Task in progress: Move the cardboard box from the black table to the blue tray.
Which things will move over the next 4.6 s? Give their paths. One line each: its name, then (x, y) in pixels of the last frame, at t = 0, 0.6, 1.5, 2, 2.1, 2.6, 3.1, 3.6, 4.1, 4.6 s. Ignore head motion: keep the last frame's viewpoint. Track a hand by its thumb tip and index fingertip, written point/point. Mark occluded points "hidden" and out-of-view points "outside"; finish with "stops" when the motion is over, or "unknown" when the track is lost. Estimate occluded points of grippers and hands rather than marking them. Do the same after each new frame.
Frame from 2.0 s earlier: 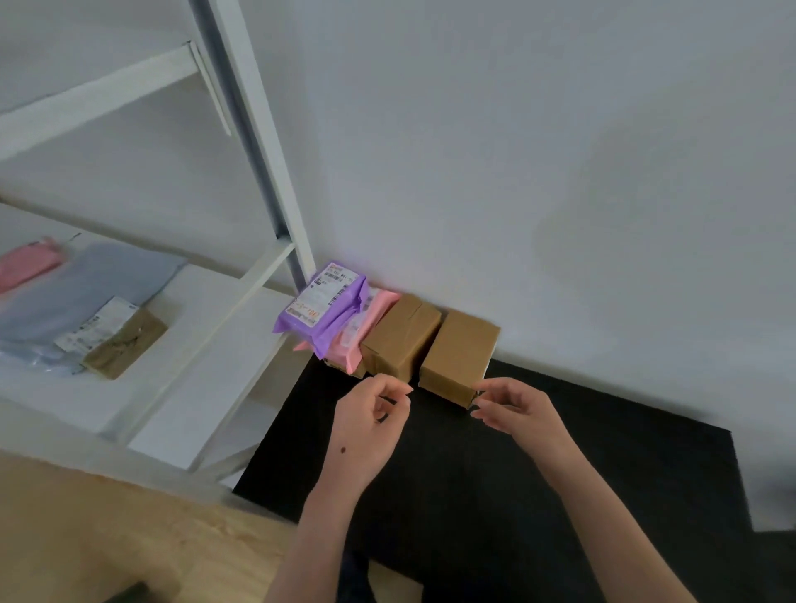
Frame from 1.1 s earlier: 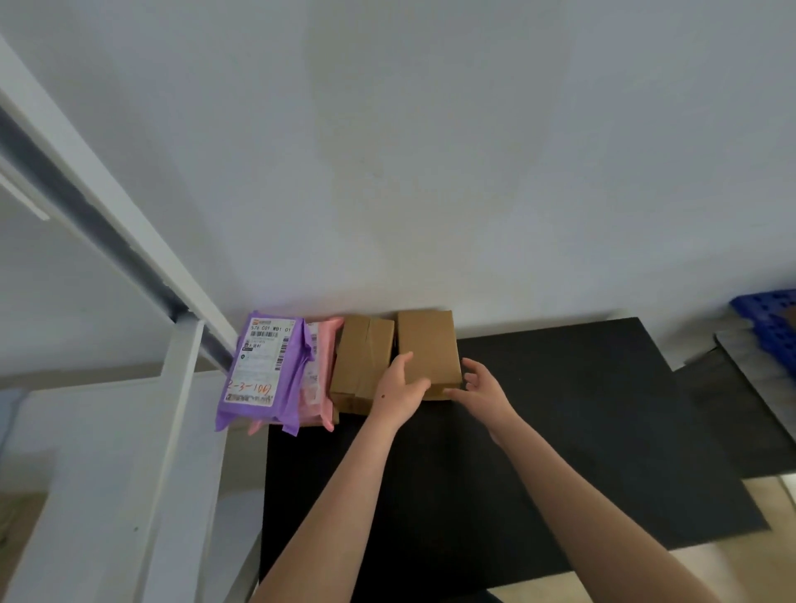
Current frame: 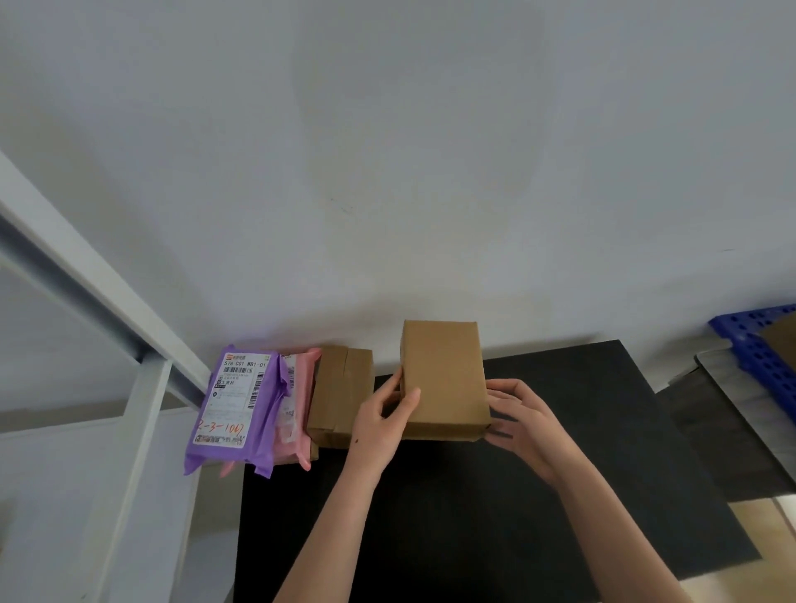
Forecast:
plain cardboard box with side label: (444, 379) (460, 425) outside outside outside outside outside outside outside outside
left hand: (424, 388)/(405, 361) (428, 462)/(416, 425) outside outside outside outside outside outside outside outside
right hand: (484, 400)/(481, 388) (478, 472)/(520, 429) outside outside outside outside outside outside outside outside

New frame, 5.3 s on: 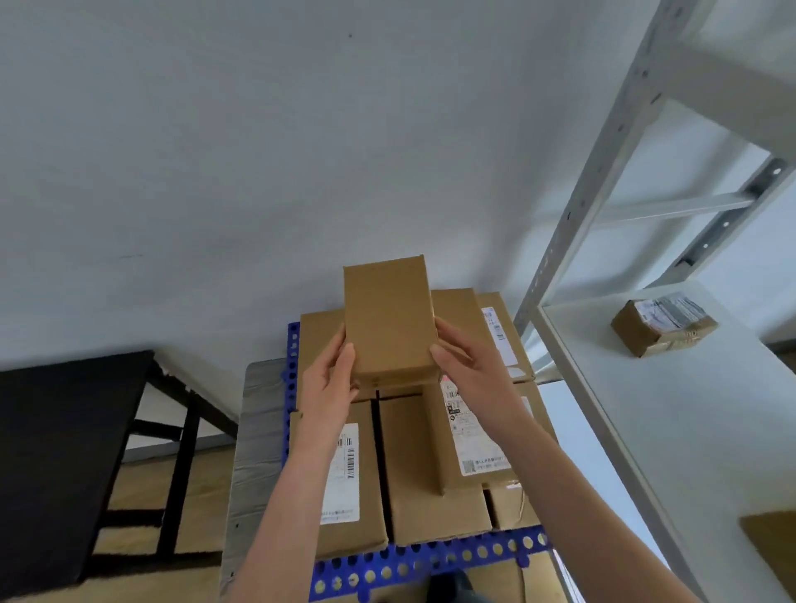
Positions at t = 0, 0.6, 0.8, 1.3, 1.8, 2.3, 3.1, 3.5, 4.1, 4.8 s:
plain cardboard box with side label: (391, 320) (361, 345) (363, 348) (372, 347) (375, 345) stops
plain brown cardboard box: (458, 317) (458, 317) (458, 317) (446, 325) (440, 326) (445, 325) (445, 325) hidden hidden hidden
left hand: (350, 343)/(342, 318) (353, 357)/(319, 341) (360, 362)/(328, 348) (370, 359)/(338, 345) (371, 355)/(336, 341) (328, 364)/(323, 349) (92, 571)/(94, 563) outside outside outside
right hand: (433, 345)/(432, 314) (375, 365)/(393, 327) (376, 374)/(385, 344) (438, 342)/(444, 309) (428, 347)/(427, 316) (409, 364)/(398, 331) (214, 502)/(184, 492) outside outside outside

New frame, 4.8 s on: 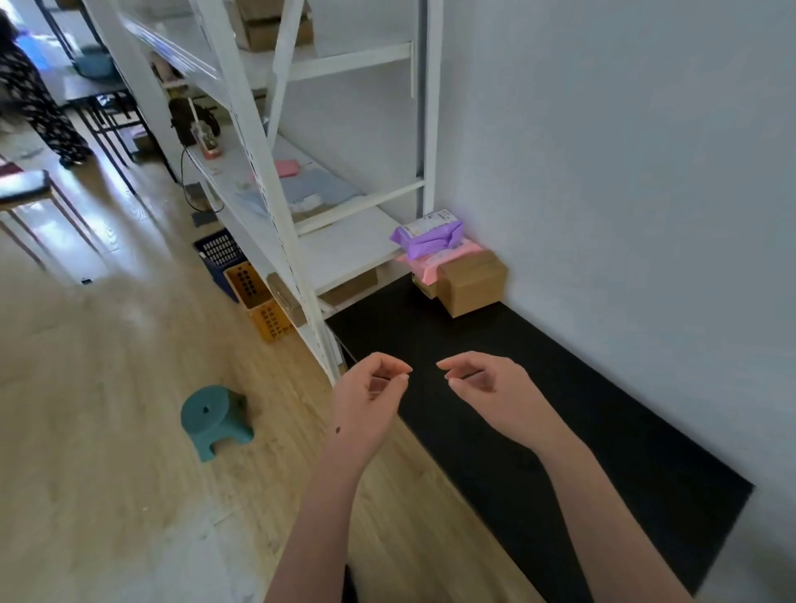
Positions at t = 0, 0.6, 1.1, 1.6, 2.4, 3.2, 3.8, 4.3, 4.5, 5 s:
taped cardboard box with label: (471, 282) (471, 282) (471, 282) (471, 282) (473, 287) (469, 300) (496, 329) (548, 396) (585, 466) outside
left hand: (404, 373)/(411, 365) (367, 278)/(374, 276) (403, 258)/(409, 255) (426, 263)/(434, 258) (447, 271)/(451, 262) (448, 280)/(452, 270) (468, 299)/(484, 315) (531, 403)/(524, 368) (551, 463)/(555, 448) outside
right hand: (449, 382)/(435, 363) (405, 309)/(400, 292) (435, 291)/(431, 277) (443, 281)/(450, 272) (449, 274)/(489, 272) (448, 287)/(494, 301) (455, 315)/(509, 322) (495, 404)/(527, 376) (562, 502)/(611, 491) outside

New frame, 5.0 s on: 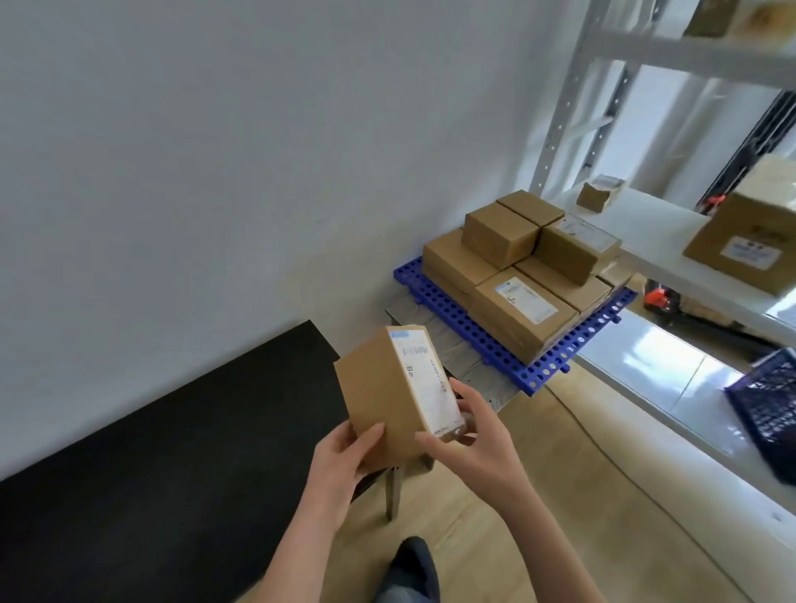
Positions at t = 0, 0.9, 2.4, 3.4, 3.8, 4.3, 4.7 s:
taped cardboard box with label: (398, 395) (517, 289) (538, 276) (551, 262) stops
left hand: (382, 430)/(380, 415) (536, 299)/(503, 284) (576, 260)/(519, 263) (570, 239)/(526, 232) (543, 216)/(519, 210) (544, 223)/(526, 215) (559, 225)/(547, 219)
right hand: (414, 435)/(443, 380) (542, 310)/(552, 276) (582, 239)/(570, 223) (583, 233)/(562, 214) (554, 216)/(539, 199) (558, 218)/(542, 209) (574, 212)/(557, 205)

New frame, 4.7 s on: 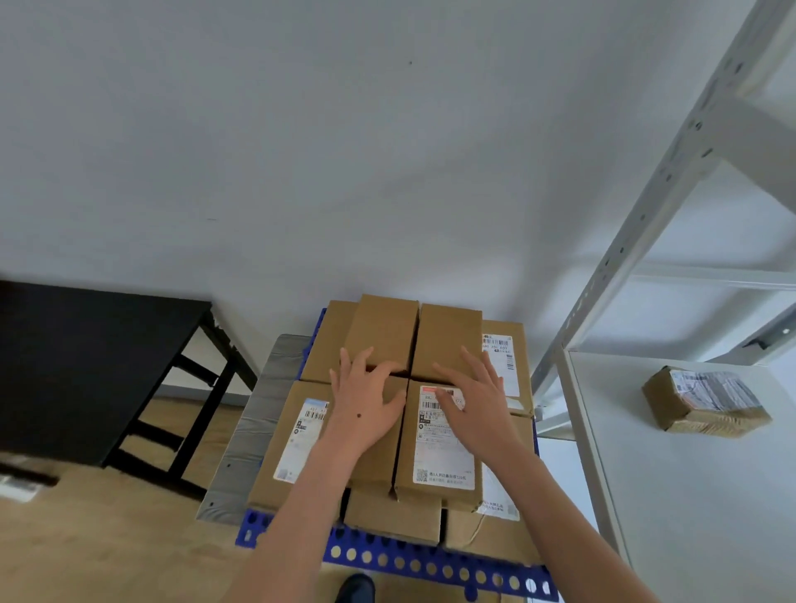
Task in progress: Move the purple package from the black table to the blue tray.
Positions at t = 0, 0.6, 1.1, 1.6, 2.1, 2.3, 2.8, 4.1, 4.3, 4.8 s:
left hand: (403, 388)/(403, 367) (209, 450)/(216, 445) outside outside outside outside outside outside outside outside
right hand: (436, 386)/(429, 359) (281, 423)/(262, 419) (9, 501)/outside outside outside outside outside outside outside outside

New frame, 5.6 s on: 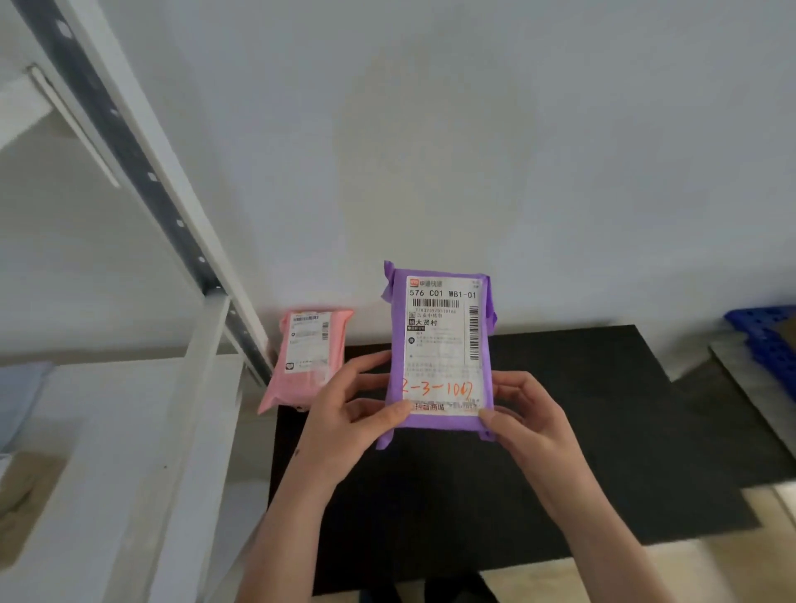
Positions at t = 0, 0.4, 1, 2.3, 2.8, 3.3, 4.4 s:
purple package: (440, 352) (559, 386) outside outside outside outside outside
left hand: (410, 408)/(396, 362) (535, 443)/(520, 387) outside outside outside outside outside
right hand: (474, 414)/(479, 386) (604, 460)/(607, 433) outside outside outside outside outside

